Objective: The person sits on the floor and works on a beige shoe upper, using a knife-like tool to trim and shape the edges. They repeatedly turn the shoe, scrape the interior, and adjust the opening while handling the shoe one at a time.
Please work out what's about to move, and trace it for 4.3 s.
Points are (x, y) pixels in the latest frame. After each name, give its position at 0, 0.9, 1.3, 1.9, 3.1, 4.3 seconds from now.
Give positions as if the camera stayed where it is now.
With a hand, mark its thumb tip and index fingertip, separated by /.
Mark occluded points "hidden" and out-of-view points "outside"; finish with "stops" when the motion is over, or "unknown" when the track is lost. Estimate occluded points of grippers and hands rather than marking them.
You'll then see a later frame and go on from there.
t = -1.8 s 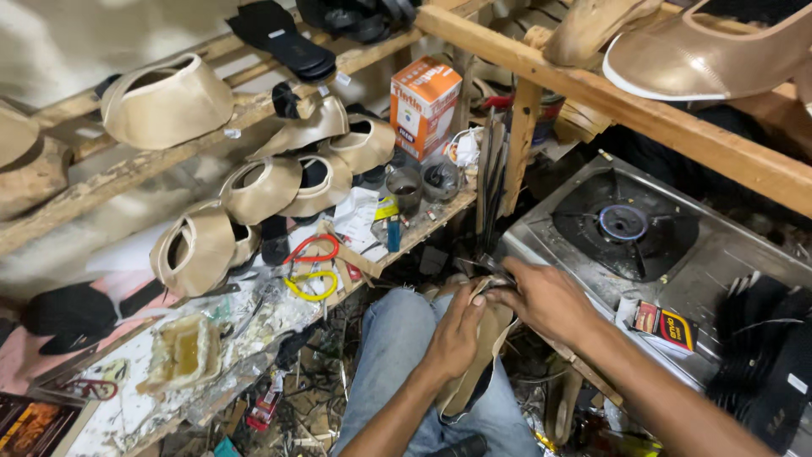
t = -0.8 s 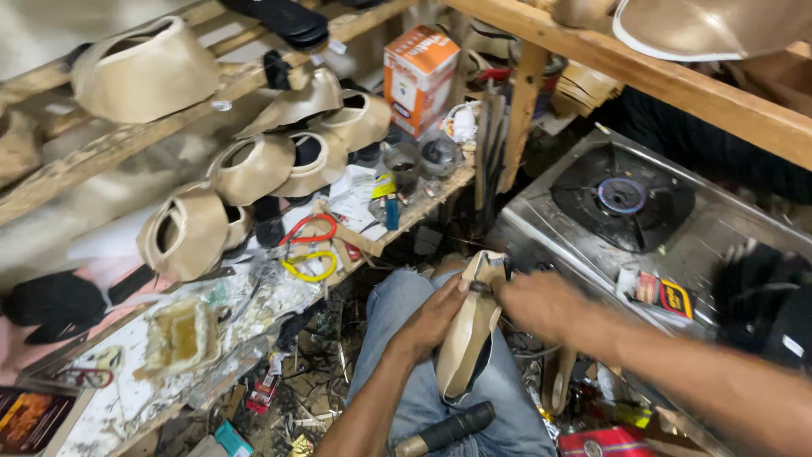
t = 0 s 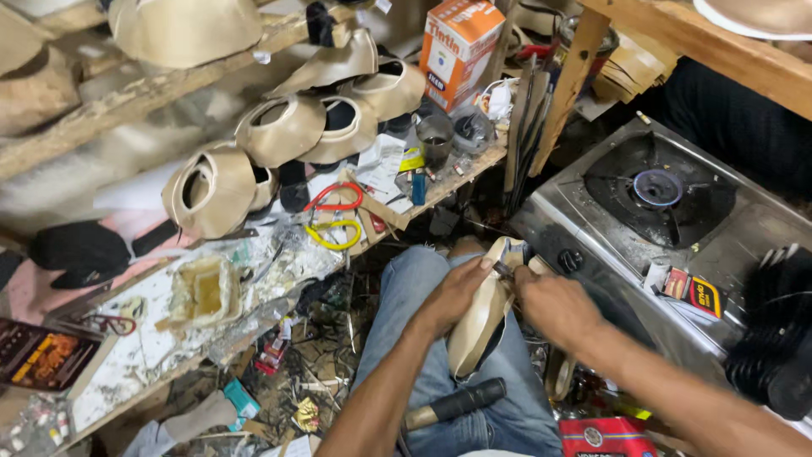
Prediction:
metal lasting pliers: (505, 270) (524, 268) (507, 271) (523, 269) (521, 279) hidden
hammer with black-wrapped handle: (447, 408) (447, 408) (447, 408) (447, 408) (447, 408) (574, 288)
left hand: (489, 263)/(506, 264) (509, 268)/(511, 258) (496, 261)/(510, 271) (509, 259)/(520, 267) (495, 271)/(503, 271) (455, 229)/(488, 231)
right hand: (528, 288)/(529, 280) (556, 281)/(554, 262) (531, 298)/(537, 283) (539, 295)/(544, 276) (529, 321)/(526, 307) (526, 291)/(523, 281)

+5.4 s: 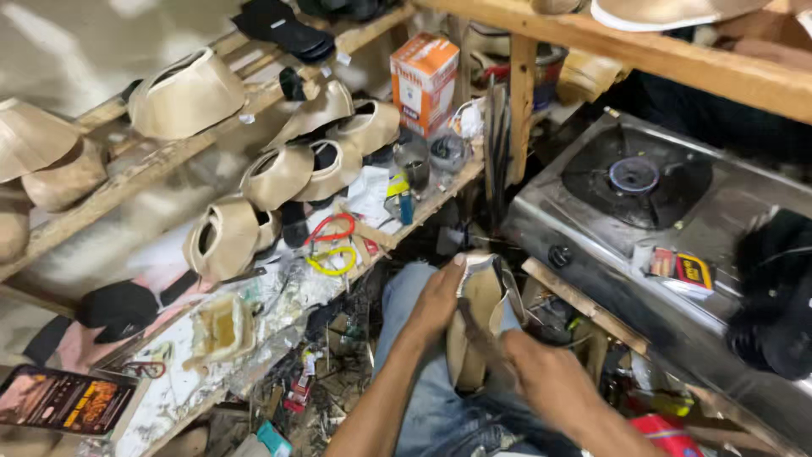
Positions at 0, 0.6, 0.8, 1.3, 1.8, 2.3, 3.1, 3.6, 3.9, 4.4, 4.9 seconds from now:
beige shoe upper on a last: (477, 324) (470, 321) (478, 323) (477, 331) (496, 338) (547, 290) (686, 172) (490, 308) (383, 285) (401, 290) (425, 297)
metal lasting pliers: hidden hidden hidden hidden hidden hidden hidden hidden hidden (457, 392) (455, 292)
hammer with black-wrapped handle: (497, 362) (469, 415) stops
left hand: (463, 260)/(482, 260) (560, 344)/(538, 303) (563, 352)/(547, 311) (569, 374)/(553, 331) (428, 237)/(455, 226) (474, 311)/(477, 299) (486, 316)/(489, 306) (380, 250)/(438, 229) (333, 237)/(359, 234) (378, 249)/(386, 241) (412, 282)/(431, 266)
right hand: (514, 372)/(511, 356) (555, 327)/(550, 321) (569, 333)/(560, 337) (572, 356)/(557, 365) (519, 375)/(504, 365) (582, 354)/(604, 317) (711, 197)/(717, 170) (543, 303)/(529, 300) (458, 418)/(455, 415) (465, 418)/(464, 418) (450, 312)/(472, 312)

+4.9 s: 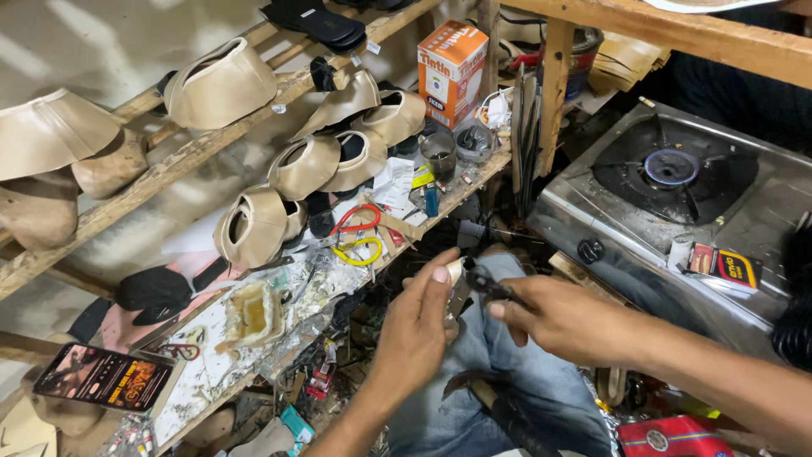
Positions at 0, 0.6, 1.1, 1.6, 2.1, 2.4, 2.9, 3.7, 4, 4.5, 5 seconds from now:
beige shoe upper on a last: (454, 289) (451, 295) (445, 282) (433, 296) (436, 304) (432, 301) (426, 304) (411, 322) (438, 286) stops
metal lasting pliers: (485, 284) (462, 272) (461, 268) (447, 279) (448, 296) (451, 304) (442, 312) (432, 332) (439, 321) (443, 339) (434, 333)
left hand: (442, 274)/(460, 259) (434, 268)/(452, 259) (445, 258)/(447, 247) (427, 271)/(445, 263) (432, 280)/(449, 267) (437, 294)/(441, 271) (434, 296)/(443, 274) (406, 334)/(415, 307) (416, 314)/(414, 292) (423, 333)/(419, 310) (409, 329)/(407, 310)
right hand: (480, 304)/(502, 306) (502, 298)/(508, 288) (506, 282)/(498, 268) (473, 304)/(472, 291) (469, 318)/(472, 307) (472, 322)/(478, 320) (461, 338)/(460, 339) (446, 357)/(440, 344) (467, 341)/(454, 321) (462, 354)/(456, 340) (430, 342)/(429, 343)

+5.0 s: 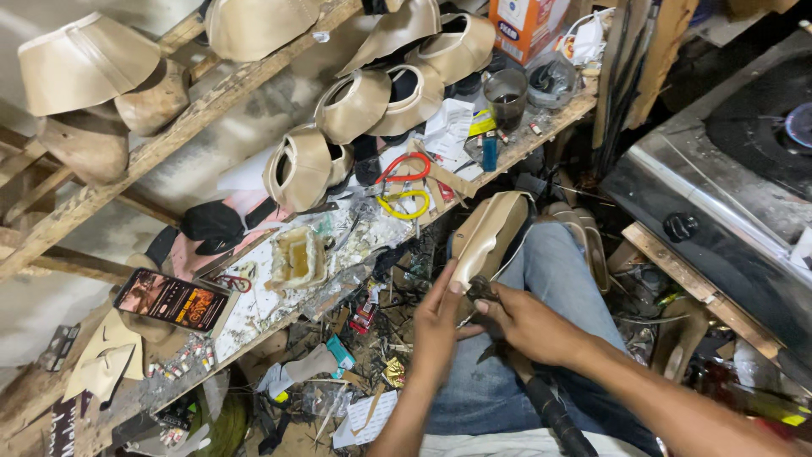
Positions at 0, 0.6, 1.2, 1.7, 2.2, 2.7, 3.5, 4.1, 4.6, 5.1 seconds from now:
beige shoe upper on a last: (488, 248) (490, 248) (475, 271) (476, 261) (552, 242) (557, 267) (548, 275) (542, 271) (528, 268) (485, 260)
metal lasting pliers: (482, 292) (486, 297) (450, 193) (420, 144) stops
hammer with black-wrapped handle: (538, 394) (538, 394) (538, 394) (538, 394) (589, 372) (648, 314) (613, 285) (590, 320) (587, 304) (484, 392)
left hand: (455, 286)/(454, 265) (461, 293)/(458, 265) (475, 289)/(466, 257) (481, 261)/(451, 233) (530, 163)/(546, 175) (531, 187)/(530, 211) (507, 211)/(518, 227) (496, 216)/(495, 210) (481, 218)/(485, 213) (400, 179)/(452, 181)
right hand: (477, 302)/(476, 302) (482, 305)/(483, 309) (451, 209)/(466, 189) (532, 325)/(539, 318) (584, 380)/(578, 371) (664, 274)/(622, 287) (618, 279)/(583, 294) (618, 296)/(577, 310) (597, 301)/(566, 317) (597, 328)/(547, 330)

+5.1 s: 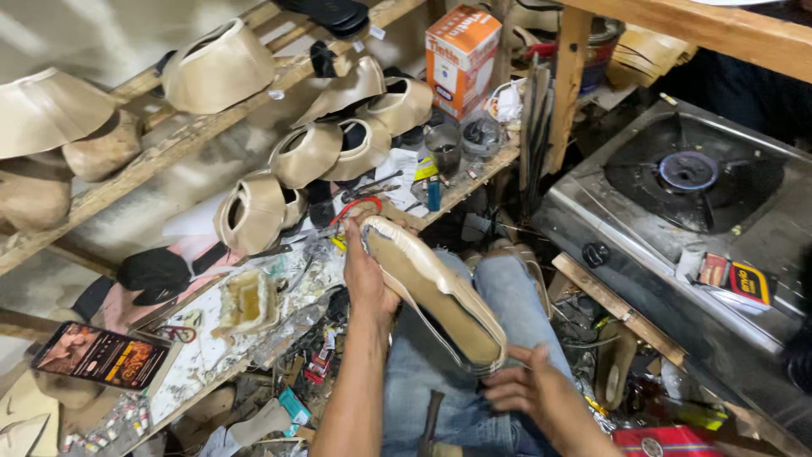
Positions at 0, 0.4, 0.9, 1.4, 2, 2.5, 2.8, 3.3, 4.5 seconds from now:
beige shoe upper on a last: (431, 294) (454, 302) (500, 312) (754, 175) (501, 285) (516, 306) (531, 321) (540, 318) (508, 313)
left hand: (350, 222)/(398, 223) (364, 240)/(415, 229) (484, 294)/(471, 265) (470, 286)/(478, 279) (507, 272)/(483, 237) (526, 311)/(508, 268) (549, 331)/(540, 267) (558, 331)/(528, 271) (526, 303)/(504, 252)
right hand: (533, 352)/(492, 359) (496, 361)/(494, 310) (532, 315)/(499, 299) (738, 231)/outside (511, 287)/(506, 213) (522, 299)/(519, 253) (538, 311)/(539, 272) (538, 331)/(521, 274) (548, 280)/(524, 258)

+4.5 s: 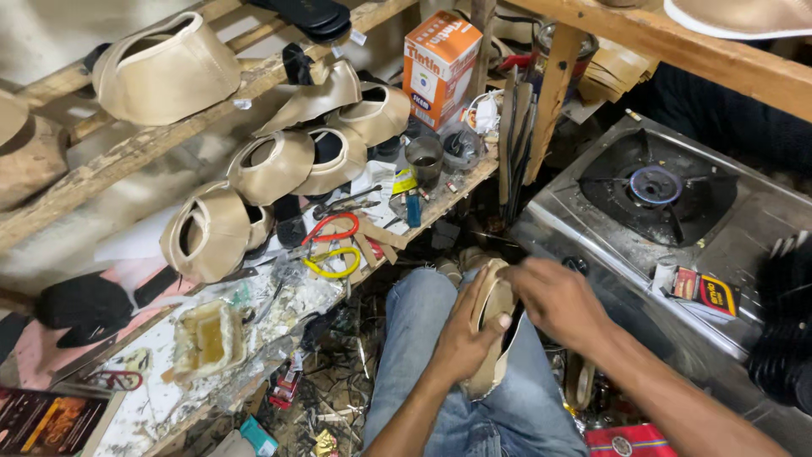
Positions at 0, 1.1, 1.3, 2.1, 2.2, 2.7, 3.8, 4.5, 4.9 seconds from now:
beige shoe upper on a last: (490, 330) (471, 308) (490, 305) (591, 249) (500, 290) (415, 306) (407, 301) (394, 333) (396, 334)
metal lasting pliers: (343, 203) (343, 203) (343, 203) (343, 203) (343, 203) (324, 208) (411, 315) (410, 320) (420, 310)
left hand: (507, 319)/(484, 267) (442, 275)/(457, 267) (466, 269)/(474, 262) (501, 297)/(495, 267) (484, 284)/(480, 267) (405, 321)/(394, 296) (408, 325)/(388, 290) (413, 295)/(409, 280) (420, 317)/(409, 270)
right hand: (528, 294)/(504, 273) (517, 306)/(480, 315) (524, 331)/(481, 329) (611, 276)/(597, 270) (536, 319)/(525, 313) (336, 215)/(327, 192) (440, 319)/(436, 301) (439, 342)/(435, 324) (430, 323)/(437, 315)

